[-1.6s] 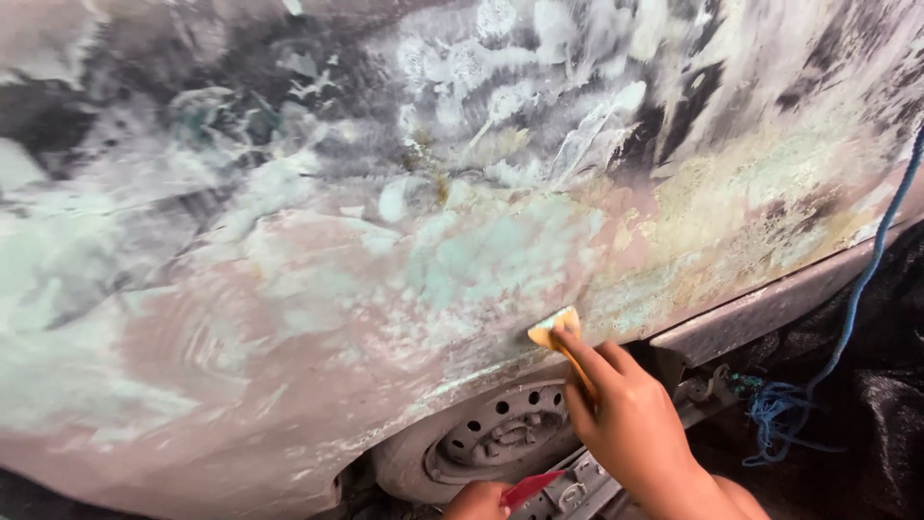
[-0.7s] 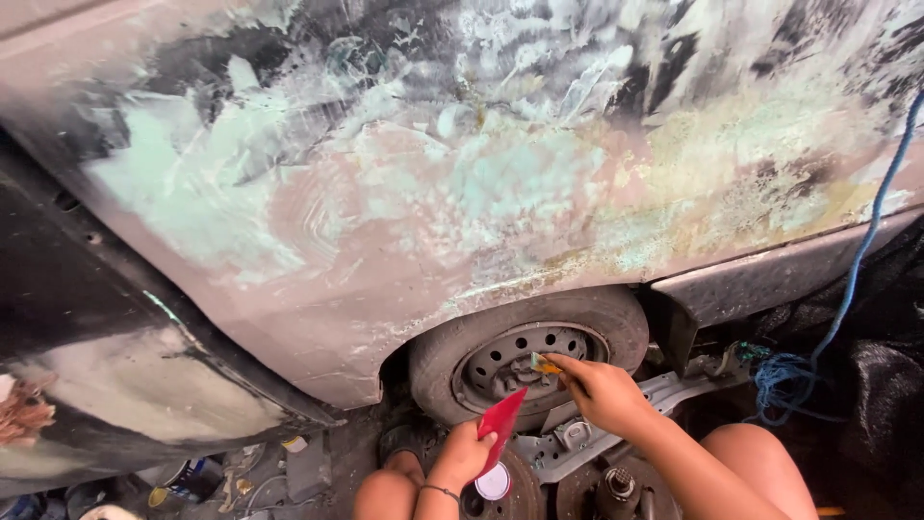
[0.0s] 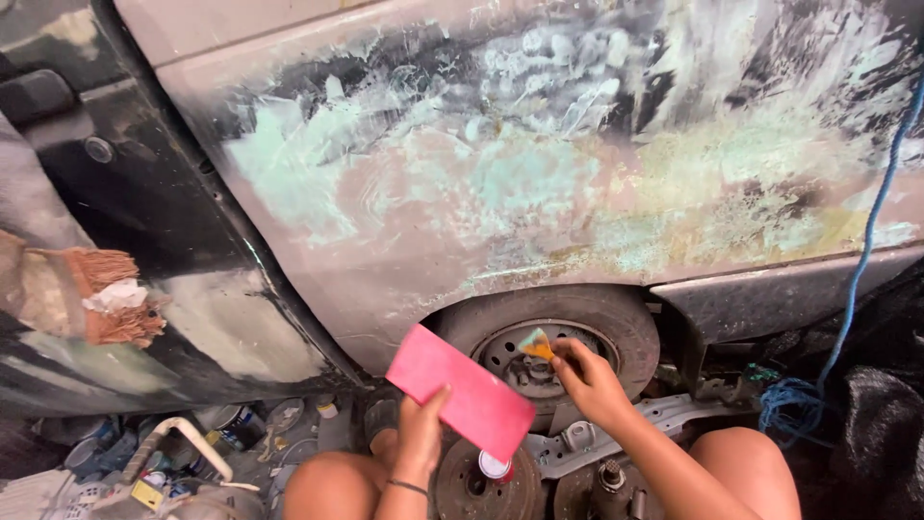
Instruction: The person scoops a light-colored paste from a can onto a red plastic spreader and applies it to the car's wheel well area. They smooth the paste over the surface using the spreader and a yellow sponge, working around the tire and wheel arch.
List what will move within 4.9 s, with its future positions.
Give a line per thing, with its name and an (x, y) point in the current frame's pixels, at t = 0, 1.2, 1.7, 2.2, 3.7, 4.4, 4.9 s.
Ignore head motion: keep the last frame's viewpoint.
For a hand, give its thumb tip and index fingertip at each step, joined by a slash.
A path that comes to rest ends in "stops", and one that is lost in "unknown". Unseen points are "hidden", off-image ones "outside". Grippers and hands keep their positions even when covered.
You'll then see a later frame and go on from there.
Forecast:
red plastic spreader: (461, 391) (447, 349) (426, 351) (419, 375) (451, 377) (441, 398) (451, 373)
small yellow putty knife: (540, 347) (486, 320) (487, 330) (443, 348) (473, 339) (500, 339) (470, 347)
left hand: (448, 385)/(443, 375) (455, 356)/(455, 334) (424, 360)/(425, 347) (404, 377)/(399, 355) (437, 377)/(434, 365) (440, 402)/(434, 393) (454, 376)/(455, 369)
right hand: (555, 360)/(548, 349) (503, 330)/(497, 323) (502, 344)/(497, 339) (472, 357)/(455, 346) (494, 342)/(483, 337) (512, 343)/(512, 343) (485, 345)/(482, 345)

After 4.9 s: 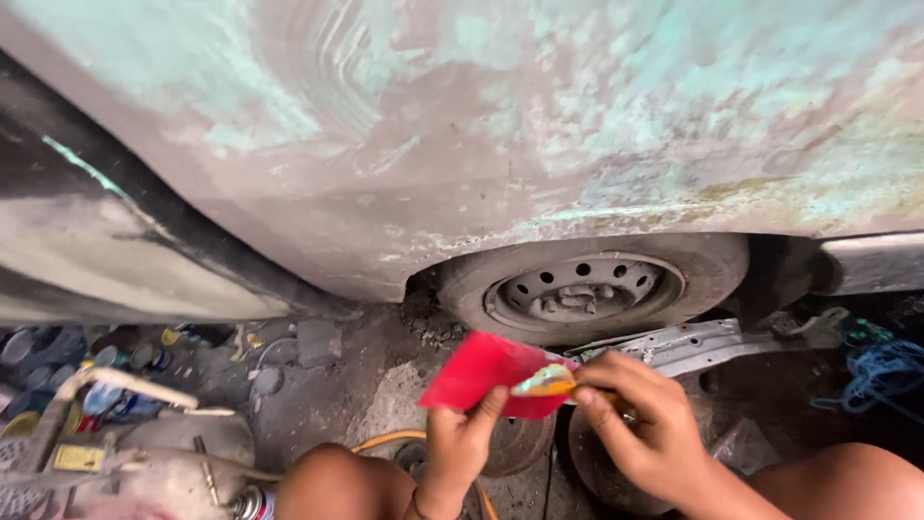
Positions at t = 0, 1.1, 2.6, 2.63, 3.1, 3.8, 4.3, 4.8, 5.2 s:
red plastic spreader: (491, 376) (464, 399) (481, 379) (477, 382) (451, 382) (463, 396) (466, 378) (471, 365) (493, 374)
small yellow putty knife: (549, 384) (555, 357) (563, 371) (575, 361) (556, 348) (550, 350) (556, 360) (561, 340) (548, 345)
left hand: (499, 387)/(495, 363) (475, 401)/(478, 382) (473, 393)/(477, 375) (469, 394)/(471, 376) (446, 393)/(443, 375) (477, 396)/(485, 381) (475, 387)/(474, 362) (460, 379)/(444, 350) (489, 390)/(486, 368)
right hand: (582, 391)/(570, 380) (582, 367)/(577, 361) (591, 385)/(582, 371) (600, 380)/(591, 363) (589, 364)/(583, 352) (576, 367)/(570, 355) (583, 375)/(571, 366) (589, 358)/(579, 359) (575, 362)/(564, 362)

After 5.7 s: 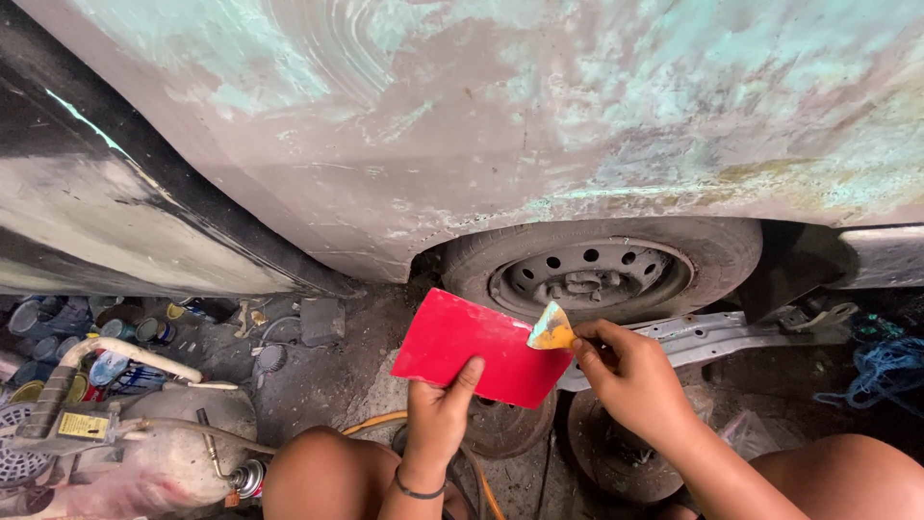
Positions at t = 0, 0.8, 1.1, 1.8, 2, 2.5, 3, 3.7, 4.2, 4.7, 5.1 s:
red plastic spreader: (482, 348) (463, 344) (480, 349) (475, 346) (474, 344) (473, 345) (460, 346) stops
small yellow putty knife: (553, 331) (555, 328) (551, 325) (551, 325) (548, 323) (554, 311) (542, 327) (534, 332) stops
left hand: (477, 362)/(470, 336) (462, 358)/(454, 331) (480, 363)/(474, 340) (476, 361)/(473, 342) (471, 359)/(467, 339) (468, 355)/(463, 338) (446, 356)/(437, 331) (453, 359)/(444, 335) (457, 362)/(440, 333) (460, 363)/(447, 339) (455, 362)/(440, 336)
right hand: (580, 348)/(567, 349) (579, 343)/(569, 345) (576, 342)/(564, 342) (577, 341)/(564, 342) (575, 340)/(563, 340) (579, 333)/(568, 329) (565, 344)/(554, 330) (563, 345)/(549, 332) (571, 342)/(550, 322) stops

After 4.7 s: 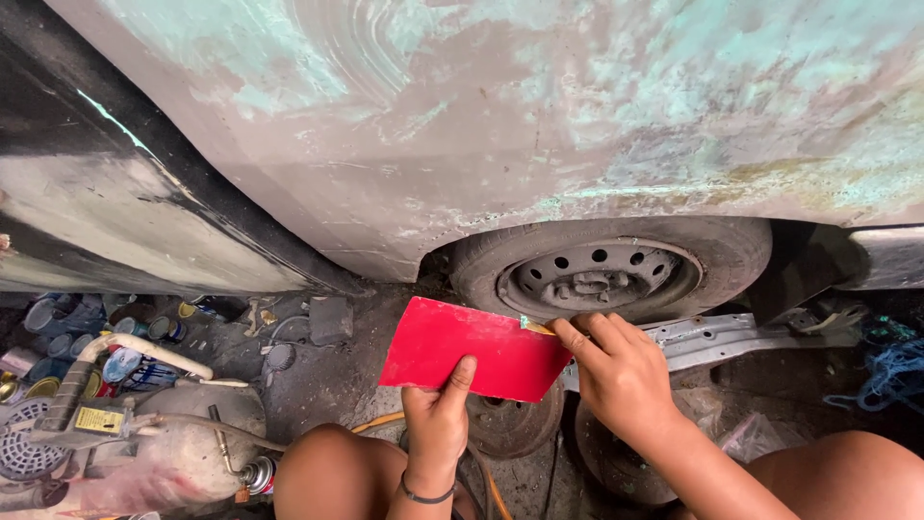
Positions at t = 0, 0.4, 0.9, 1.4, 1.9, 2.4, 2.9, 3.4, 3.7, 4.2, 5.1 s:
red plastic spreader: (475, 348) (472, 347) (447, 359) (466, 345) (475, 345) (474, 345) (467, 348) (465, 355) (468, 358) (469, 359) (442, 375)
small yellow putty knife: (539, 326) (539, 325) (598, 301) (566, 327) (570, 328) (566, 332) (554, 334) (552, 334) (554, 331) (579, 313) (571, 328)
left hand: (470, 361)/(457, 337) (466, 359)/(450, 335) (439, 371)/(433, 358) (454, 356)/(441, 326) (462, 355)/(447, 322) (461, 356)/(448, 324) (459, 359)/(448, 328) (461, 364)/(451, 338) (460, 366)/(452, 341) (453, 369)/(448, 343) (446, 385)/(438, 373)
right hand: (595, 338)/(559, 322) (600, 342)/(561, 322) (620, 316)/(611, 301) (594, 337)/(583, 334) (592, 331)/(588, 339) (589, 335)/(580, 338) (586, 345)/(592, 351) (588, 346)/(575, 338) (587, 341)/(579, 336) (600, 326)/(601, 314) (585, 344)/(594, 313)

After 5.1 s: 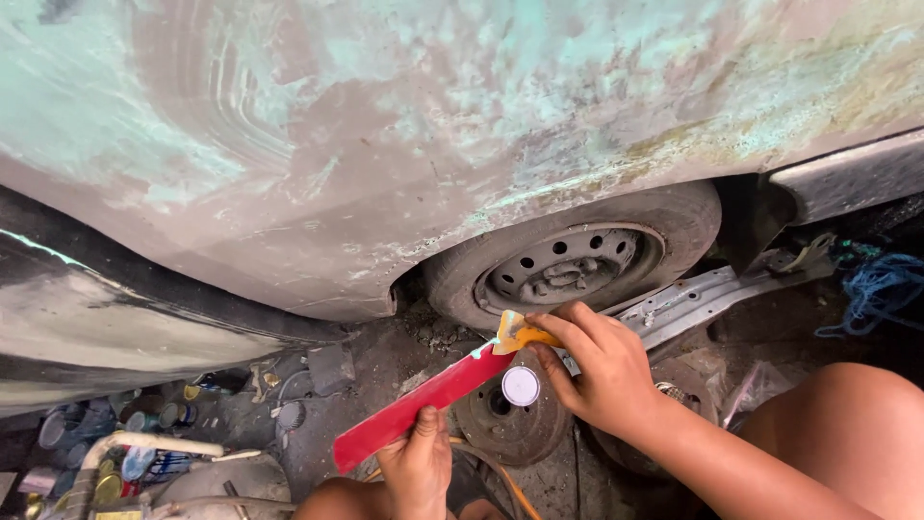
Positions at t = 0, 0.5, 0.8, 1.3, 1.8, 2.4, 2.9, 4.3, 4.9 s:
red plastic spreader: (426, 403) (433, 404) (443, 379) (435, 389) (414, 392) (437, 392) (448, 393) (433, 390) (437, 390)
small yellow putty knife: (518, 334) (493, 361) (529, 322) (507, 346) (545, 317) (520, 334) (517, 339) (530, 317) (526, 321)
left hand: (431, 412)/(421, 402) (452, 400)/(441, 381) (424, 392)/(399, 366) (428, 403)/(406, 381) (410, 409)/(396, 401) (437, 406)/(431, 398) (453, 403)/(444, 394) (430, 401)/(413, 387) (437, 401)/(426, 387)
right hand: (535, 345)/(535, 315) (516, 371)/(515, 340) (553, 332)/(539, 314) (549, 343)/(516, 331) (562, 322)/(560, 310) (536, 345)/(541, 339) (532, 351)/(532, 337) (541, 333)/(546, 322) (539, 334)/(543, 324)

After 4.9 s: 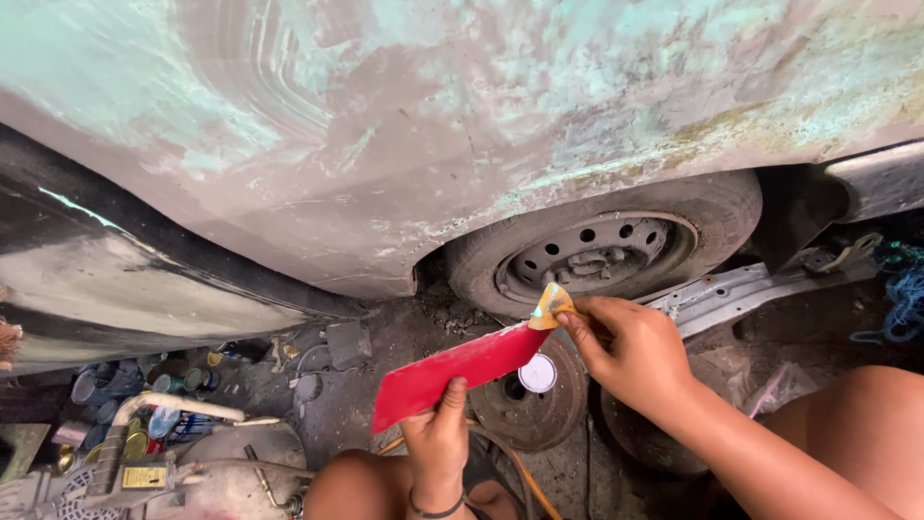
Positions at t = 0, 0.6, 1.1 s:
left hand: (458, 382)/(447, 367) (462, 380)/(449, 362) (475, 378)/(467, 362)

